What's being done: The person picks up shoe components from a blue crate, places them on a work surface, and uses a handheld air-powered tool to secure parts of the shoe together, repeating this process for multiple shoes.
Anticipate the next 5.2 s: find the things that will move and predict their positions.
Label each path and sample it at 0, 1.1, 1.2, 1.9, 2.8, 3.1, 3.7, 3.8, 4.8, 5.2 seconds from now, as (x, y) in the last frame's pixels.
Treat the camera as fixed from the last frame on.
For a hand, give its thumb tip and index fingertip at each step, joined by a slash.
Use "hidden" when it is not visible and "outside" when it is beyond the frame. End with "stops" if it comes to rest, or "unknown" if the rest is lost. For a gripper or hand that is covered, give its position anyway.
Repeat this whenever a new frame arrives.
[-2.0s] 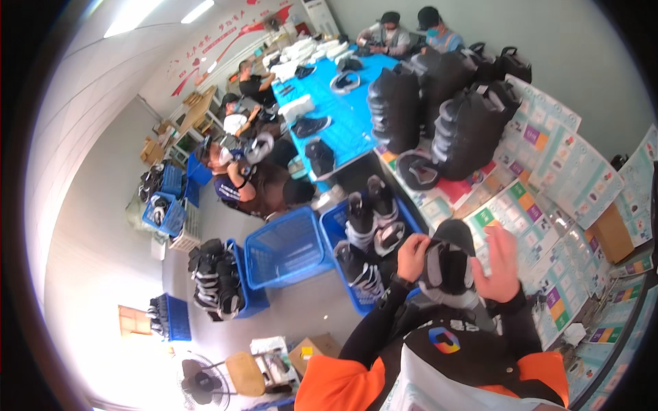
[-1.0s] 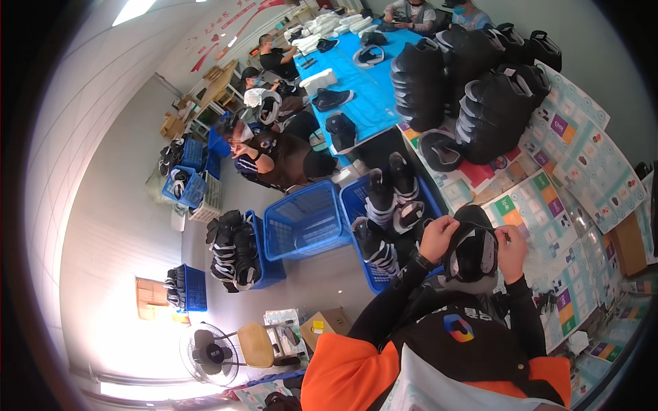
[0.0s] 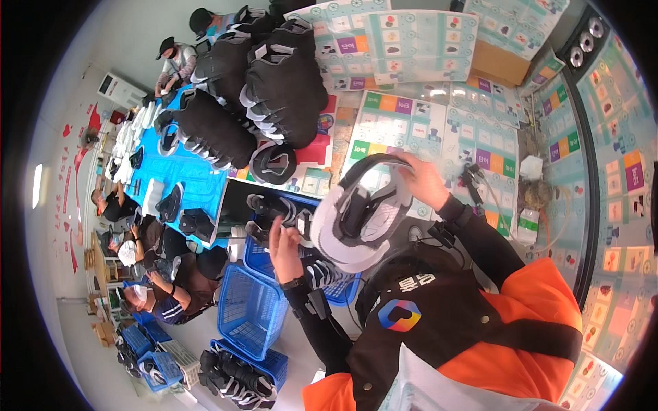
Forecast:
black and gray shoe upper: (362, 211) (404, 178) (404, 180) (406, 180) (392, 174) (400, 179) (433, 181) (425, 178) (409, 168) (399, 175)
air-powered spray gun with red handle: (471, 180) (479, 172) (480, 172) (469, 177) (455, 166) (454, 173) (469, 179) (464, 176) (458, 173) (451, 169)
left hand: (287, 229)/(281, 216) (382, 160)/(385, 163) (379, 159)/(381, 162) (378, 163)/(381, 164) (369, 154)/(374, 159) (379, 165)/(381, 166) (397, 172)/(394, 164) (401, 163)/(399, 160) (394, 158)/(384, 161) (383, 169)/(384, 168)
right hand: (401, 171)/(395, 154) (469, 190)/(473, 181) (467, 190)/(470, 179) (452, 195)/(447, 193) (442, 187)/(439, 185) (444, 194)/(441, 191) (452, 196)/(446, 186) (462, 193)/(456, 184) (463, 191)/(456, 183) (447, 195)/(443, 187)

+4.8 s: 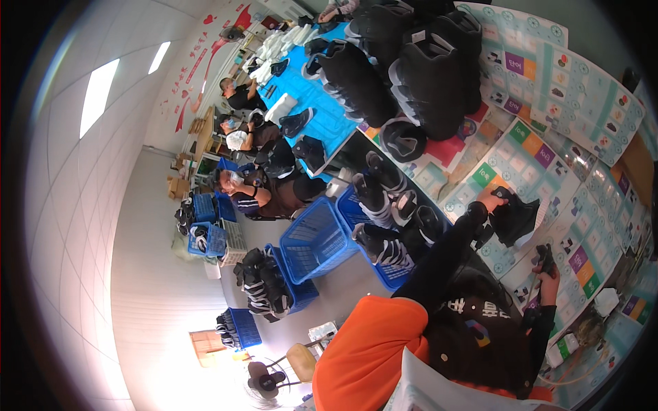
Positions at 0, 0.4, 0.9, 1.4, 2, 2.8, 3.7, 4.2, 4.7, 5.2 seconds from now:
black and gray shoe upper: (515, 219) (502, 218) (497, 214) (490, 220) (485, 227) (493, 224) (482, 224) (485, 224) (486, 226) (491, 231)
air-powered spray gun with red handle: (546, 261) (532, 256) (521, 251) (524, 247) (521, 252) (536, 256) (515, 249) (512, 252) (513, 257) (522, 264)
left hand: (507, 201)/(499, 196) (493, 204)/(495, 204) (485, 200)/(490, 185) (476, 198)/(483, 190) (490, 195)/(483, 203) (501, 196)/(492, 198) (487, 195)/(482, 197) (489, 197)/(483, 198) (488, 199)/(484, 200) (504, 215)/(502, 209)
right hand: (541, 276)/(542, 263) (526, 270)/(529, 260) (523, 263)/(523, 258) (522, 260)/(521, 256) (519, 266)/(518, 259) (534, 266)/(534, 259) (516, 260)/(514, 257) (512, 266)/(510, 261) (510, 271)/(511, 266) (516, 276)/(517, 263)

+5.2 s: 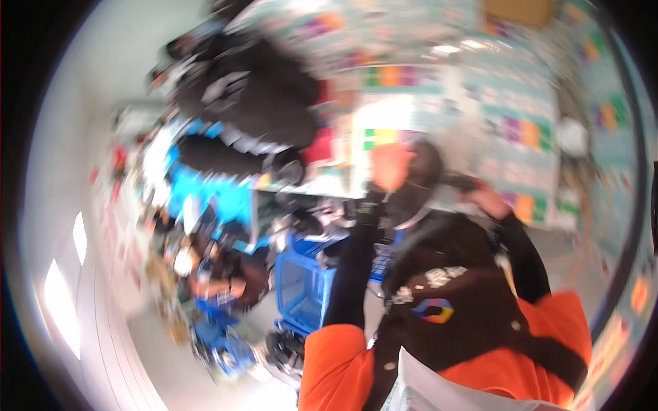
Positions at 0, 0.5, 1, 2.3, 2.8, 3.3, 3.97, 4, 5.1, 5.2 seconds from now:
black and gray shoe upper: (413, 180) (412, 176) (395, 146) (403, 161) (403, 161) (403, 161) (394, 158) (398, 156) (398, 147) (396, 133)
air-powered spray gun with red handle: (463, 184) (493, 162) (490, 156) (471, 157) (470, 161) (474, 165) (470, 175) (473, 175) (465, 176) (476, 166)
left hand: (412, 159)/(407, 155) (426, 171)/(416, 158) (391, 162)/(387, 154) (275, 410)/outside (292, 377)/(244, 385) (388, 175)/(368, 138) (424, 147)/(412, 143) (430, 147)/(417, 145) (417, 130)/(414, 126) (411, 119)/(410, 114)
right hand: (466, 199)/(458, 187) (500, 175)/(491, 165) (498, 169)/(489, 159) (481, 175)/(473, 166) (472, 174)/(467, 164) (480, 184)/(473, 174) (477, 189)/(474, 180) (472, 189)/(470, 179) (462, 192)/(461, 184) (474, 180)/(471, 172)

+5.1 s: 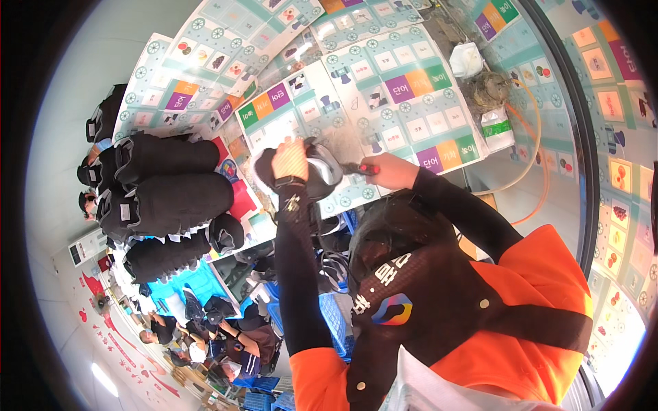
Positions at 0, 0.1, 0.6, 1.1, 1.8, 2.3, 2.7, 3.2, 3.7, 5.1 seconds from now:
black and gray shoe upper: (298, 171) (288, 161) (309, 146) (304, 159) (309, 183) (294, 188) (319, 171) (318, 176) (315, 176) (314, 158)
air-powered spray gun with red handle: (360, 169) (364, 154) (361, 152) (360, 162) (355, 177) (364, 167) (400, 120) (388, 123) (388, 123) (369, 141)
left hand: (302, 148)/(298, 146) (290, 142)/(287, 138) (332, 141)/(329, 140) (325, 161)/(319, 155) (332, 201)/(322, 189) (310, 197)/(303, 194) (295, 198)/(290, 195) (286, 200)/(279, 189) (287, 194)/(284, 187) (301, 157)/(301, 163)
right hand: (370, 182)/(367, 174) (375, 165)/(369, 158) (373, 160)/(371, 155) (370, 166)/(370, 166) (370, 183)/(366, 180) (378, 177)/(365, 166) (395, 121)/(397, 107) (345, 131)/(341, 137) (376, 154)/(363, 132) (379, 154)/(375, 142)

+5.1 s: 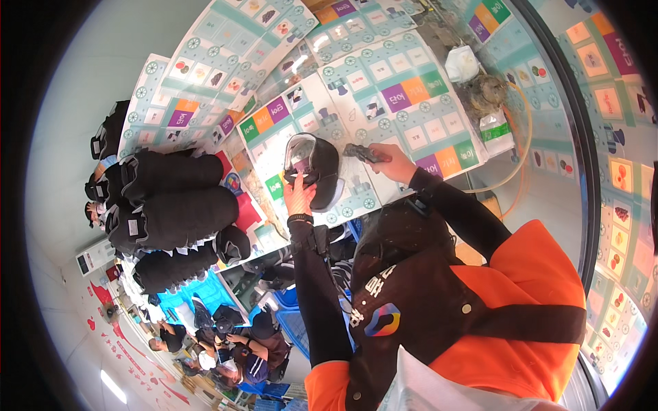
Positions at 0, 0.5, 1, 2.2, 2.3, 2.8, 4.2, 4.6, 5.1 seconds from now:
black and gray shoe upper: (313, 172) (310, 173) (288, 166) (295, 169) (297, 169) (307, 171) (304, 262) (292, 284) (213, 297)
air-powered spray gun with red handle: (363, 154) (367, 158) (382, 147) (372, 172) (373, 175) (377, 161) (388, 129) (377, 147) (377, 147)
left hand: (299, 172)/(299, 178) (302, 169)/(300, 177) (256, 181)/(256, 180) (266, 177)/(264, 174) (268, 176)/(266, 173) (281, 174)/(279, 170) (299, 275)/(301, 271) (290, 288)/(287, 288) (212, 299)/(215, 292)
right hand: (374, 166)/(370, 155) (379, 168)/(374, 160) (389, 162)/(379, 153) (388, 171)/(379, 167) (388, 174)/(379, 170) (394, 166)/(382, 161) (396, 134)/(389, 116) (374, 142)/(370, 136) (407, 150)/(404, 143)

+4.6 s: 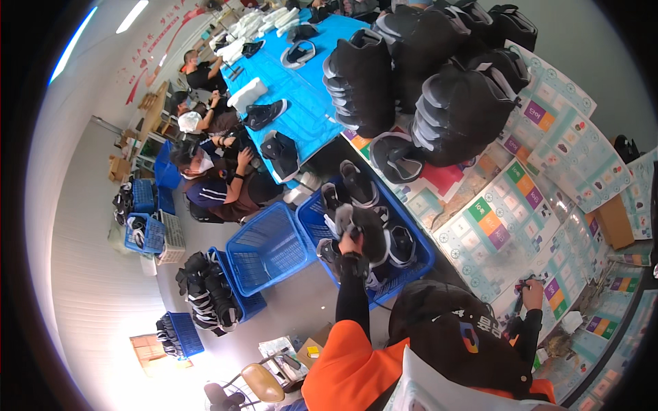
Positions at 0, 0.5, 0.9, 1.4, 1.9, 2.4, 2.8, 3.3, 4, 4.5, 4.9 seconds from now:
black and gray shoe upper: (361, 233) (316, 135) (320, 139) stops
air-powered spray gun with red handle: (521, 293) (521, 293) (521, 293) (521, 293) (521, 293) (521, 293) (521, 293) (521, 293) (521, 293) (527, 274) (527, 289)
black and gray shoe upper: (396, 157) (396, 157) (401, 155) (405, 171) (475, 273) (479, 282) (475, 275) (497, 271) (493, 251) (475, 231) (486, 250)
left hand: (355, 231)/(351, 227) (314, 134)/(321, 137) (409, 173)/(400, 160) (405, 172)/(404, 164) (474, 245)/(473, 231) (475, 260)/(475, 256) (477, 240)/(473, 241) (510, 218)/(510, 216) (498, 232)/(495, 232) (485, 221)/(485, 222) (490, 231)/(489, 228)
right hand: (526, 288)/(529, 283) (531, 315)/(533, 311) (530, 304)/(533, 298) (525, 289)/(530, 281) (496, 265)/(499, 251) (508, 269)/(507, 267) (511, 255)/(509, 258) (530, 266)/(538, 250) (496, 280)/(485, 284) (522, 292)/(533, 290) (516, 298)/(526, 294)

